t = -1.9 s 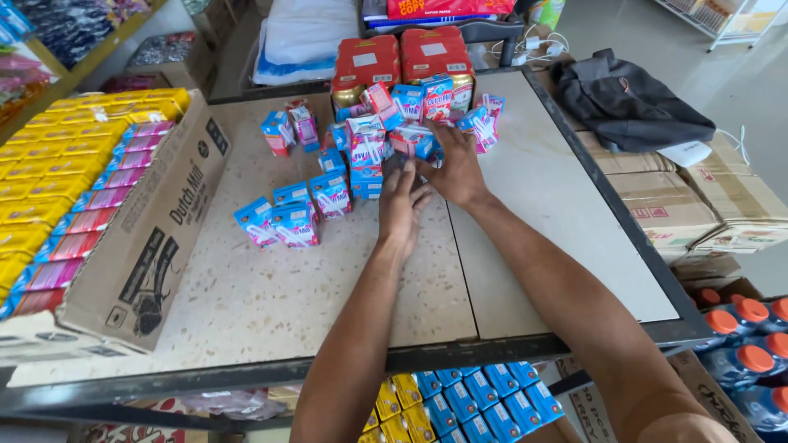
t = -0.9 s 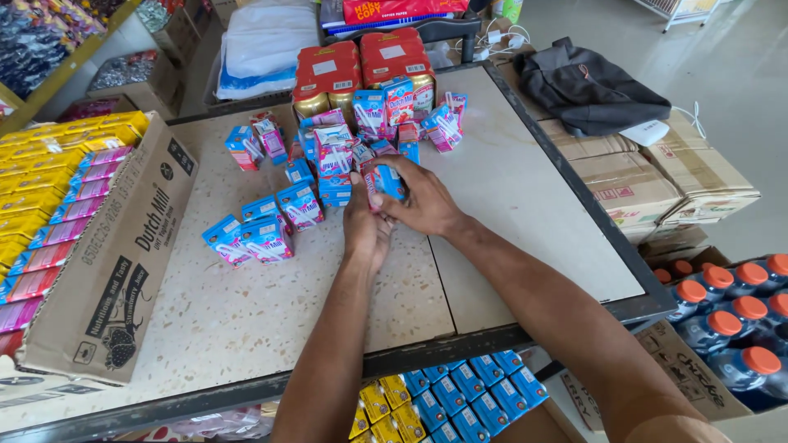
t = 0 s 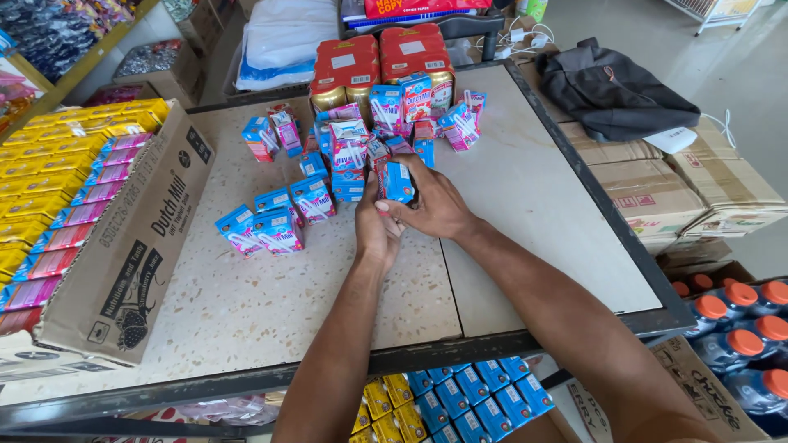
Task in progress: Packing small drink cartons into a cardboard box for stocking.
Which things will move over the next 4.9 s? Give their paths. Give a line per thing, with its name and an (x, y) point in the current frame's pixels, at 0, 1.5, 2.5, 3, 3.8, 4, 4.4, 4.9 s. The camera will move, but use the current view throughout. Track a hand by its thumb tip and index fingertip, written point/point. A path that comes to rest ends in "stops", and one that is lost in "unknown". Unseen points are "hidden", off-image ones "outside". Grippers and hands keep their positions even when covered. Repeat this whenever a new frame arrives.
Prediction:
blue and red drink carton: (394, 181) (394, 183) (395, 185) (396, 186) (409, 175) (430, 158) (429, 160) (424, 162)
left hand: (369, 176)/(388, 171) (372, 179)/(390, 176) (371, 180)/(389, 177) (371, 182)/(388, 178) (387, 186)/(401, 184) (430, 198)/(411, 181) (442, 222)/(424, 194) (432, 219)/(417, 187)
right hand: (379, 209)/(393, 157) (382, 209)/(393, 159) (381, 208)/(394, 159) (381, 208)/(393, 160) (394, 190)/(408, 152) (420, 158)/(430, 135) (423, 154)/(434, 134) (412, 161)/(429, 134)

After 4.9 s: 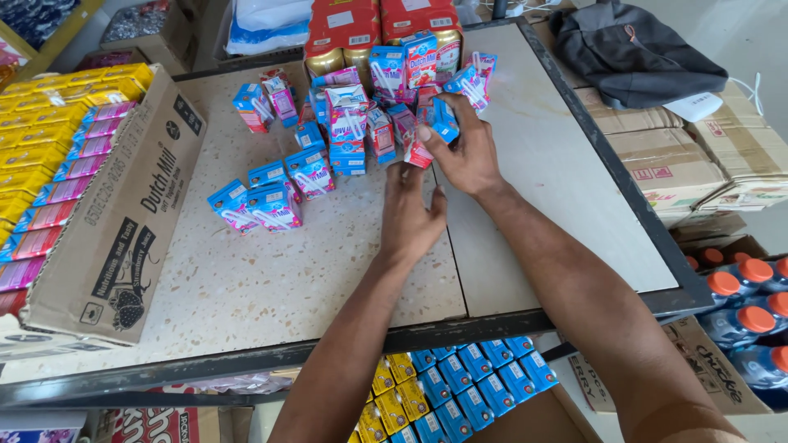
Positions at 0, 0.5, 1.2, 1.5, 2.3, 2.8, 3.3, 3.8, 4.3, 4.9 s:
blue and red drink carton: (432, 129) (428, 133) (414, 148) (412, 146) (412, 148) (410, 143) (428, 305) outside (437, 442) outside
left hand: (439, 193)/(423, 157) (425, 181)/(413, 150) (390, 159)/(407, 161) (389, 159)/(411, 159) (386, 161)/(409, 161) (391, 158)/(406, 151) (422, 329)/(398, 275) outside outside (411, 442)/(426, 442)
right hand: (418, 129)/(438, 98) (414, 140)/(436, 103) (395, 161)/(412, 114) (395, 164)/(406, 110) (393, 162)/(406, 112) (394, 161)/(410, 109) (447, 337)/(429, 261) outside/(459, 436) outside/(444, 427) (430, 429)/(423, 405)

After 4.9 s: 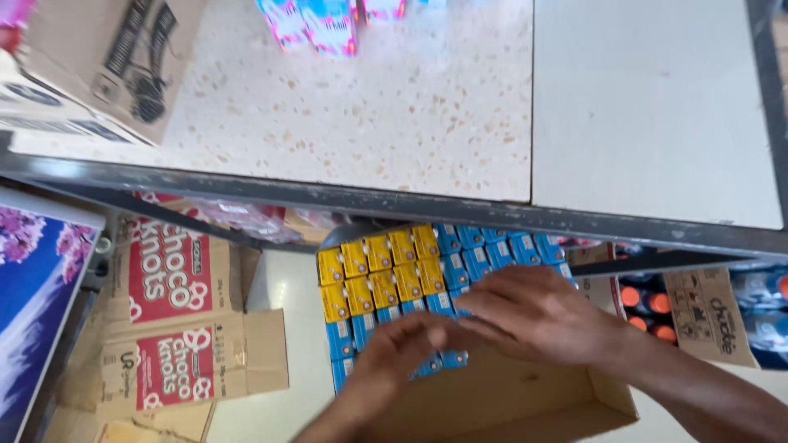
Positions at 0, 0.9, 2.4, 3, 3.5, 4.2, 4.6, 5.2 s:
blue and purple drink carton: (329, 25) (357, 31) (495, 368) (465, 360) (471, 367) stops
left hand: (439, 337)/(452, 341) (332, 73)/(319, 39) (488, 425)/(493, 408) (460, 388)/(469, 382) (463, 393)/(471, 391) (440, 206)/(458, 186) (432, 23)/(446, 16) (448, 33)/(454, 25)
right hand: (467, 330)/(466, 306) (349, 79)/outside (510, 406)/(488, 330) (476, 384)/(468, 343) (491, 380)/(487, 345) (445, 346)/(435, 334) (466, 12)/outside outside

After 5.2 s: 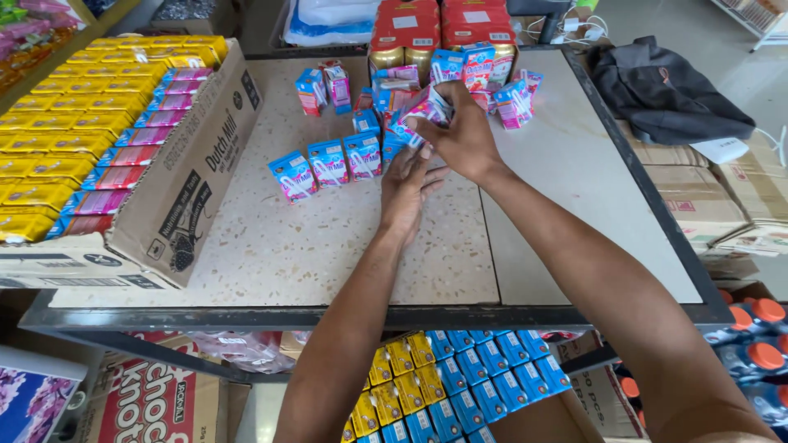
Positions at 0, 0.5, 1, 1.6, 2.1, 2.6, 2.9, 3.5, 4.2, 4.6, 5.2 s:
blue and purple drink carton: (420, 117) (467, 159) (542, 336) (550, 433) (526, 433) (524, 438) outside stops
blue and purple drink carton: (500, 134) (500, 134) (500, 134) (500, 134) (500, 134) (500, 134) (500, 134) (500, 134) (506, 144) (501, 156) (618, 275)
left hand: (424, 150)/(427, 145) (465, 183)/(459, 155) (520, 370)/(517, 325) outside outside outside outside (477, 171)/(476, 160) (464, 167)/(463, 162) (475, 168)/(472, 153) (536, 270)/(519, 237)
right hand: (409, 124)/(435, 91) (481, 166)/(482, 135) (553, 382)/(552, 300) outside/(539, 399) outside/(544, 429) outside outside/(551, 432) (493, 159)/(510, 110) (495, 142)/(501, 128) (496, 153)/(489, 139) (545, 273)/(553, 207)

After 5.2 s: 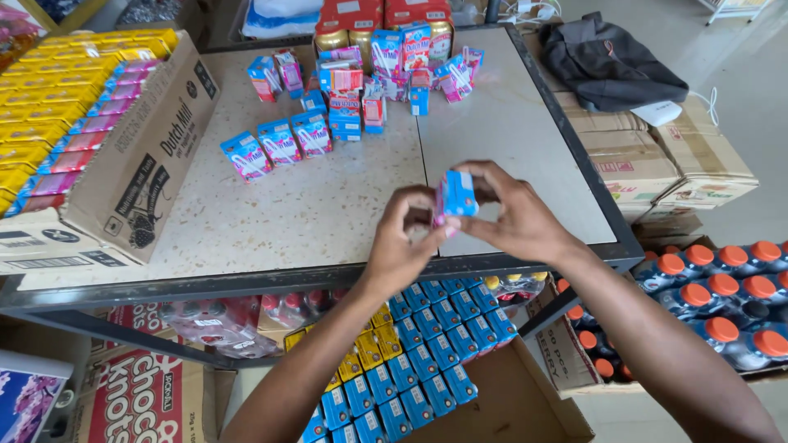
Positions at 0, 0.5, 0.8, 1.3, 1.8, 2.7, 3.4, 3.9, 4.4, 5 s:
blue and purple drink carton: (456, 199) (521, 369) (521, 397) (491, 392) (488, 393) (493, 410) stops
blue and purple drink carton: (311, 133) (311, 133) (311, 133) (311, 133) (311, 133) (311, 133) (322, 171) (352, 190) (454, 281) (557, 417)
left hand: (452, 227)/(435, 200) (502, 400)/(499, 376) outside outside/(511, 437) outside (336, 192)/(316, 170) (316, 192)/(310, 176) (335, 191)/(352, 193) (434, 284)/(442, 269) outside/(558, 434)
right hand: (453, 226)/(455, 168) (541, 399)/(513, 332) (545, 426)/(504, 360) (503, 404)/(492, 371) (505, 411)/(501, 394) (367, 223)/(358, 171) (324, 180)/(322, 153) (359, 209)/(347, 168) (485, 313)/(459, 248) outside/(548, 386)

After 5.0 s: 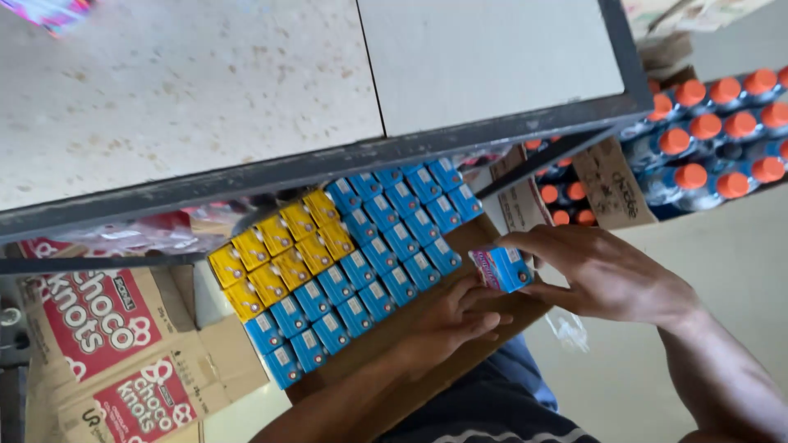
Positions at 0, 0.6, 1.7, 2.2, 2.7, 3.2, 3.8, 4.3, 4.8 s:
blue and purple drink carton: (501, 268) (465, 250) (461, 260) stops
blue and purple drink carton: outside outside outside outside (133, 6) (211, 64) (501, 243) (492, 241) (500, 256)
left hand: (495, 318)/(500, 280) (479, 304)/(473, 269) (341, 149)/(352, 135) (171, 46)/(141, 20) (136, 39)/(144, 33) (185, 72)/(222, 57) (471, 279)/(470, 240) (499, 293)/(498, 270) (496, 292)/(504, 282)
right hand: (527, 295)/(495, 239) (479, 262)/(472, 235) (371, 166)/(352, 136) (107, 5)/outside (158, 15)/outside (250, 118)/(161, 22) (526, 275)/(497, 214) (503, 267)/(472, 227) (510, 281)/(483, 241)

